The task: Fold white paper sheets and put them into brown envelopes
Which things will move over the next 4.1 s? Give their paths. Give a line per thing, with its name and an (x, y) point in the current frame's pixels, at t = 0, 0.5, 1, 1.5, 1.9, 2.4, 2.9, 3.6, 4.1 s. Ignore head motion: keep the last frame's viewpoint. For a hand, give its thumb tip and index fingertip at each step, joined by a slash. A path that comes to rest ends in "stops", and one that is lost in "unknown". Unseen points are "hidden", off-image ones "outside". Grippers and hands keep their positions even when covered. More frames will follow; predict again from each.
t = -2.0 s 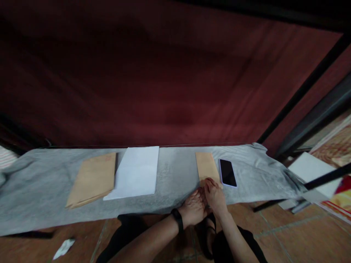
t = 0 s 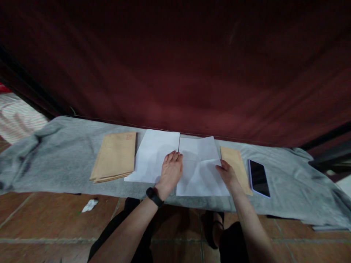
left hand: (181, 162)/(184, 158) (177, 164)/(182, 158) (184, 165)/(186, 157) (196, 178)/(197, 167) (193, 176)/(191, 163) (197, 179)/(199, 167) (197, 178)/(199, 165) (203, 197)/(205, 182) (203, 201)/(204, 185)
right hand: (216, 166)/(214, 164) (220, 167)/(217, 165) (214, 169)/(216, 159) (198, 171)/(198, 161) (201, 170)/(205, 159) (203, 170)/(205, 160) (203, 178)/(204, 167) (206, 183)/(208, 171) (202, 179)/(200, 168)

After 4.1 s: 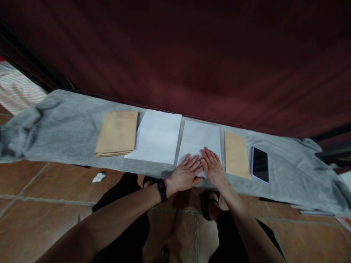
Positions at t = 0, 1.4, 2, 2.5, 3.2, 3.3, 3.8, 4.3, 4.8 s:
left hand: (202, 180)/(204, 167) (207, 137)/(208, 130) (200, 163)/(203, 150) (202, 164)/(202, 152) (198, 167)/(197, 154) (197, 171)/(196, 156) (185, 177)/(195, 164) (185, 162)/(188, 163) (183, 160)/(189, 161)
right hand: (202, 161)/(202, 151) (207, 152)/(209, 143) (202, 147)/(204, 140) (204, 137)/(207, 130) (203, 162)/(205, 152) (204, 168)/(207, 156) (202, 177)/(207, 161) (211, 176)/(208, 163) (224, 182)/(217, 173)

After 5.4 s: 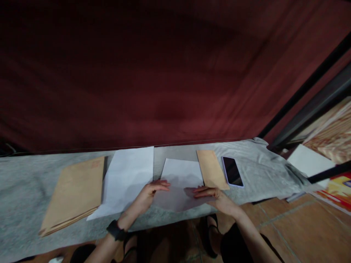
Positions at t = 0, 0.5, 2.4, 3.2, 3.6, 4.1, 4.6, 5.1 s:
white paper sheet: (180, 186) (180, 185) (179, 179) (177, 181) (176, 181) (178, 179) (177, 175) (176, 172)
left hand: (165, 194)/(169, 194) (161, 204)/(163, 207) (163, 189)/(163, 182) (163, 195)/(164, 186) (157, 227)/(166, 197) (160, 194)/(160, 199) (159, 179)/(159, 182) (160, 172)/(158, 173)
right hand: (202, 201)/(194, 198) (200, 197)/(196, 197) (197, 183)/(193, 171) (197, 205)/(188, 197) (198, 197)/(193, 198) (199, 191)/(199, 196) (197, 175)/(197, 180) (193, 169)/(195, 171)

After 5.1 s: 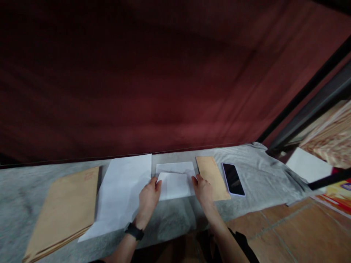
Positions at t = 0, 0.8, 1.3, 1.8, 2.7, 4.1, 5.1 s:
left hand: (159, 183)/(157, 183) (156, 184)/(154, 181) (156, 182)/(155, 180) (159, 179)/(158, 178) (159, 183)/(160, 175) (171, 194)/(172, 181) (173, 193)/(171, 180)
right hand: (194, 178)/(195, 180) (195, 177)/(195, 179) (195, 182)/(196, 181) (192, 185)/(190, 173) (178, 189)/(181, 176) (171, 187)/(169, 178) (181, 188)/(181, 177)

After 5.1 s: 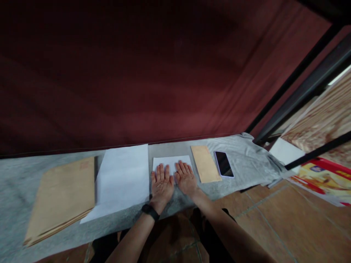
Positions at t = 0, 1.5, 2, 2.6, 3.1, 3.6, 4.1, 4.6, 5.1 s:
left hand: (170, 178)/(167, 167) (177, 176)/(177, 166) (177, 179)/(178, 167) (168, 177)/(163, 166) (172, 173)/(171, 164) (167, 169)/(161, 161) (170, 170)/(169, 160) (165, 168)/(158, 162) (158, 171)/(152, 160)
right hand: (177, 173)/(177, 164) (182, 173)/(182, 163) (178, 175)/(177, 165) (181, 174)/(184, 163) (176, 171)/(175, 164) (178, 169)/(181, 159) (175, 169)/(173, 161) (177, 167)/(181, 158) (178, 167)/(181, 158)

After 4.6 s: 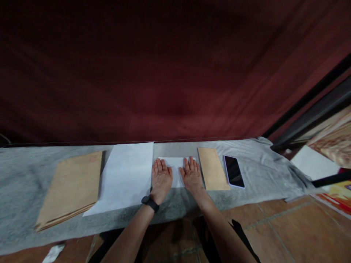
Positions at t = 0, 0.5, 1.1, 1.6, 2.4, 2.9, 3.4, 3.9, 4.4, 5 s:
white paper sheet: (177, 172) (176, 172) (172, 166) (180, 158) (178, 160) (175, 174) (175, 179) stops
left hand: (169, 169)/(162, 161) (162, 171)/(156, 159) (157, 164)/(153, 156) (171, 167)/(171, 160) (168, 169)/(168, 166) (158, 179)/(171, 171) (156, 184)/(171, 179) (185, 194)/(187, 181) (194, 214)/(195, 199) (196, 230)/(198, 204)
right hand: (181, 169)/(186, 159) (182, 170)/(187, 160) (183, 174)/(177, 166) (189, 164)/(186, 162) (190, 165)/(188, 163) (190, 183)/(182, 173) (192, 198)/(181, 183) (189, 185)/(183, 183) (175, 179)/(171, 172) (175, 169)/(176, 159)

